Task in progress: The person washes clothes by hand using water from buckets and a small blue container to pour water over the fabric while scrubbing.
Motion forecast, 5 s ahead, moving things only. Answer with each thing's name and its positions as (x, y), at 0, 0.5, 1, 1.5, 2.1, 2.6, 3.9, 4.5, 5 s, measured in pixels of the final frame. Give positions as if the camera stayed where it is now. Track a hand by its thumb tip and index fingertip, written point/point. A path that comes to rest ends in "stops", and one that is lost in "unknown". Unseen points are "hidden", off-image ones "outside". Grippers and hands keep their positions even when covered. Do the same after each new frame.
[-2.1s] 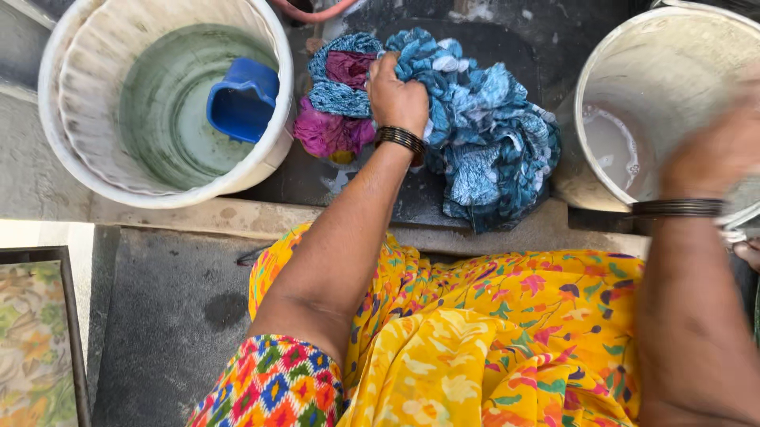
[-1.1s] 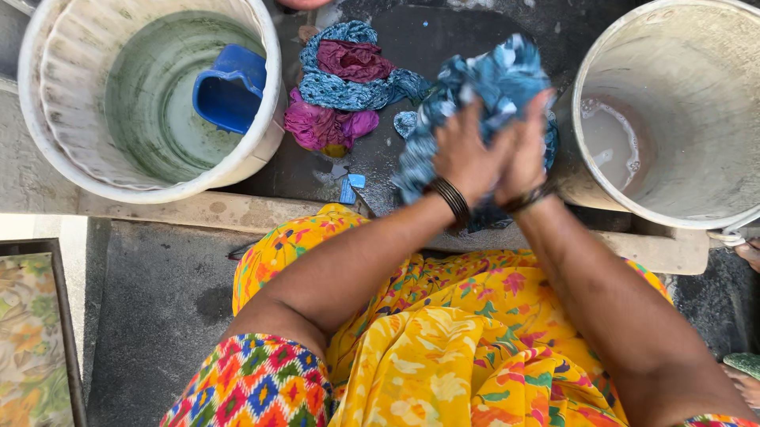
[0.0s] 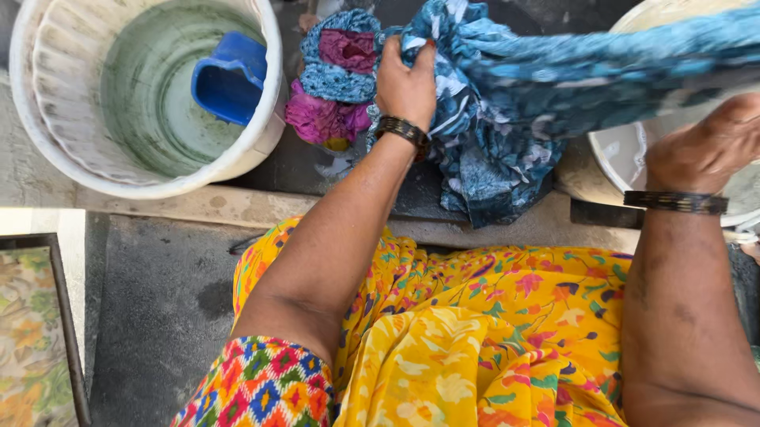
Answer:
blue floral garment: (499, 107) (498, 121) (494, 114) (478, 123) (507, 126) (483, 130) (472, 123) (477, 139) (464, 129)
left hand: (432, 41)/(413, 41) (433, 52)/(411, 51) (459, 74)/(444, 65) (482, 71)/(456, 72) (532, 101)/(502, 51) (511, 103)/(485, 93) (489, 56)/(466, 37) (517, 89)/(499, 71) (427, 26)/(407, 22)
right hand: (739, 71)/outside (721, 68)/(753, 37) (521, 122)/(522, 111) (490, 120)/(467, 111) (553, 127)/(509, 73) (541, 93)/(490, 88) (541, 81)/(478, 60) (533, 80)/(494, 67) (558, 81)/(547, 71)

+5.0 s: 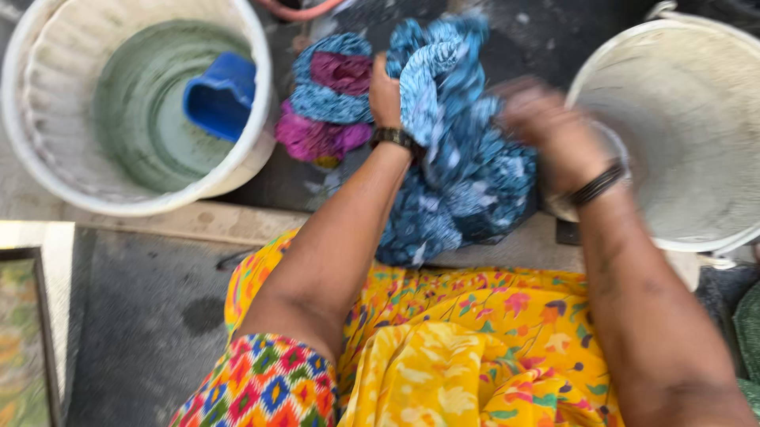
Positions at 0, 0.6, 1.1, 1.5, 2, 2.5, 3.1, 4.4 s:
blue floral garment: (451, 148) (450, 145) (440, 159) (448, 159) (436, 147) (445, 147) (433, 157) (437, 151)
left hand: (413, 54)/(394, 50) (429, 59)/(415, 42) (497, 142)/(471, 109) (511, 138)/(473, 94) (397, 39)/(403, 55) (405, 55)/(408, 69) (502, 106)/(471, 65) (460, 70)/(436, 63)
right hand: (536, 103)/(526, 93) (556, 83)/(555, 76) (511, 120)/(461, 112) (529, 113)/(492, 90) (486, 107)/(513, 81) (468, 185)/(490, 137) (522, 94)/(498, 79) (489, 125)/(462, 109)

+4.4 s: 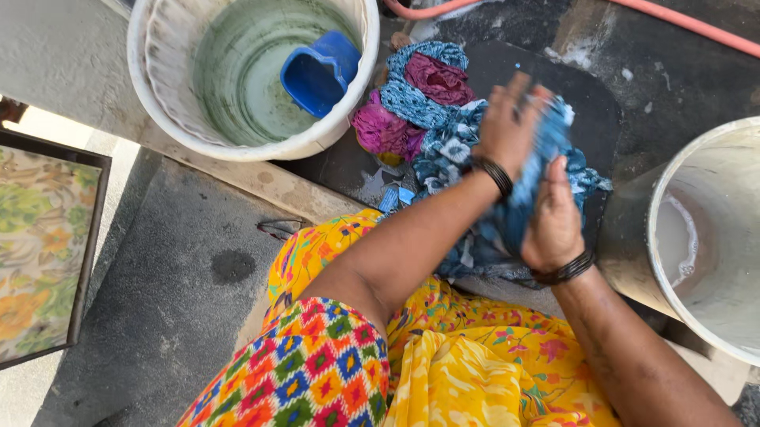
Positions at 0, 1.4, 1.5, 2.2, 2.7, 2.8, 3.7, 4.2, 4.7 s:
blue floral garment: (505, 178) (503, 172) (504, 178) (518, 192) (490, 188) (481, 181) (505, 191) (538, 182) (506, 187)
left hand: (553, 109)/(527, 96) (579, 156)/(548, 113) (557, 125)/(537, 99) (533, 90)/(555, 84) (556, 120)/(555, 118) (577, 167)/(575, 161) (544, 107)/(551, 120) (551, 122)/(547, 109) (611, 156)/(585, 148)
right hand: (571, 168)/(544, 146) (600, 159)/(551, 140) (576, 165)/(537, 146) (626, 160)/(593, 133) (573, 160)/(545, 146) (616, 151)/(575, 133) (595, 140)/(591, 123) (664, 171)/(644, 154) (604, 174)/(579, 165)

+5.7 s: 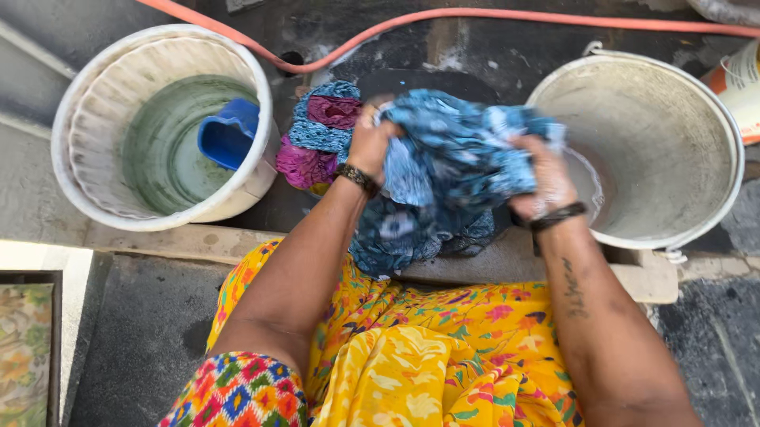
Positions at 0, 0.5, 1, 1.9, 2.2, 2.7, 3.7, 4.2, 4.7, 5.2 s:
blue floral garment: (445, 172) (417, 178) (409, 179) (441, 167) (409, 176) (410, 171) (408, 181) (401, 183) (450, 173) (418, 184)
left hand: (406, 129)/(406, 109) (485, 107)/(463, 105) (492, 147)/(478, 129) (409, 134)/(404, 129) (495, 185)/(474, 157) (495, 178)/(479, 155) (441, 124)/(434, 115) (470, 134)/(445, 118) (432, 150)/(437, 145) (474, 195)/(487, 148)
right hand: (510, 137)/(514, 118) (482, 145)/(457, 151) (493, 146)/(465, 144) (494, 146)/(494, 135) (489, 145)/(449, 143) (486, 152)/(452, 149) (465, 160)/(461, 154) (477, 146)/(460, 150) (548, 117)/(503, 105) (475, 158)/(454, 152)

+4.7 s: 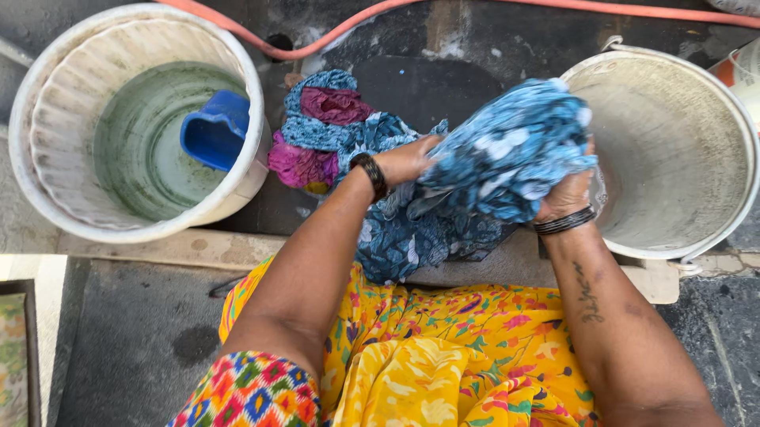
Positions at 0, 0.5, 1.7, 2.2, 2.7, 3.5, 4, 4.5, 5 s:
blue floral garment: (469, 178) (435, 187) (434, 188) (459, 179) (427, 196) (487, 170) (443, 192) (505, 192) (461, 180)
left hand: (449, 152)/(453, 146) (495, 201)/(511, 153) (454, 114)/(454, 92) (449, 154)/(450, 141) (474, 141)/(467, 110) (445, 180)/(439, 161) (397, 97)/(402, 86) (487, 157)/(506, 105) (524, 197)/(511, 149)
right hand: (582, 125)/(530, 110) (493, 161)/(471, 154) (477, 167)/(514, 113) (548, 118)/(519, 113) (478, 150)/(450, 148) (587, 121)/(551, 110) (547, 199)/(549, 170) (519, 209)/(549, 163) (510, 151)/(495, 131)

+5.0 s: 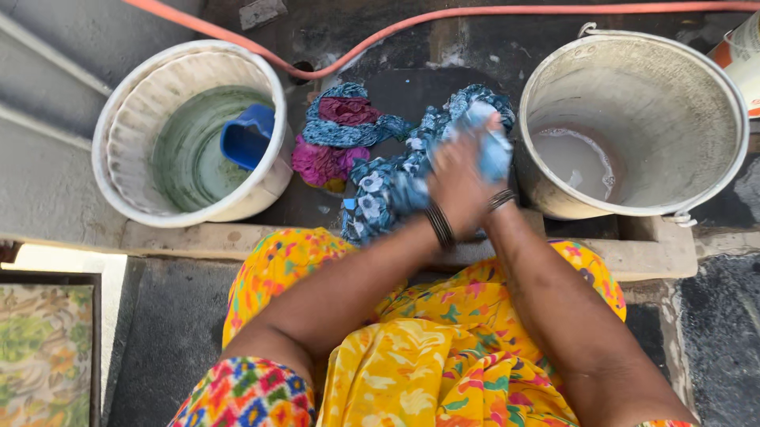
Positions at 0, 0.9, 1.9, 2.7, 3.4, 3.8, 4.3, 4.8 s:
blue floral garment: (433, 160) (444, 152) (433, 162) (419, 165) (424, 163) (483, 143) (430, 163) (426, 167)
left hand: (488, 168)/(472, 128) (525, 184)/(536, 134) (389, 120)/(388, 102) (481, 172)/(472, 159) (425, 98)/(406, 86) (440, 178)/(451, 170) (473, 160)/(448, 136) (489, 165)/(464, 132)
right hand: (473, 130)/(460, 116) (472, 160)/(471, 127) (476, 145)/(471, 135) (476, 155)/(455, 151) (422, 155)/(416, 152) (530, 90)/(504, 87) (465, 135)/(445, 137) (473, 143)/(455, 142)

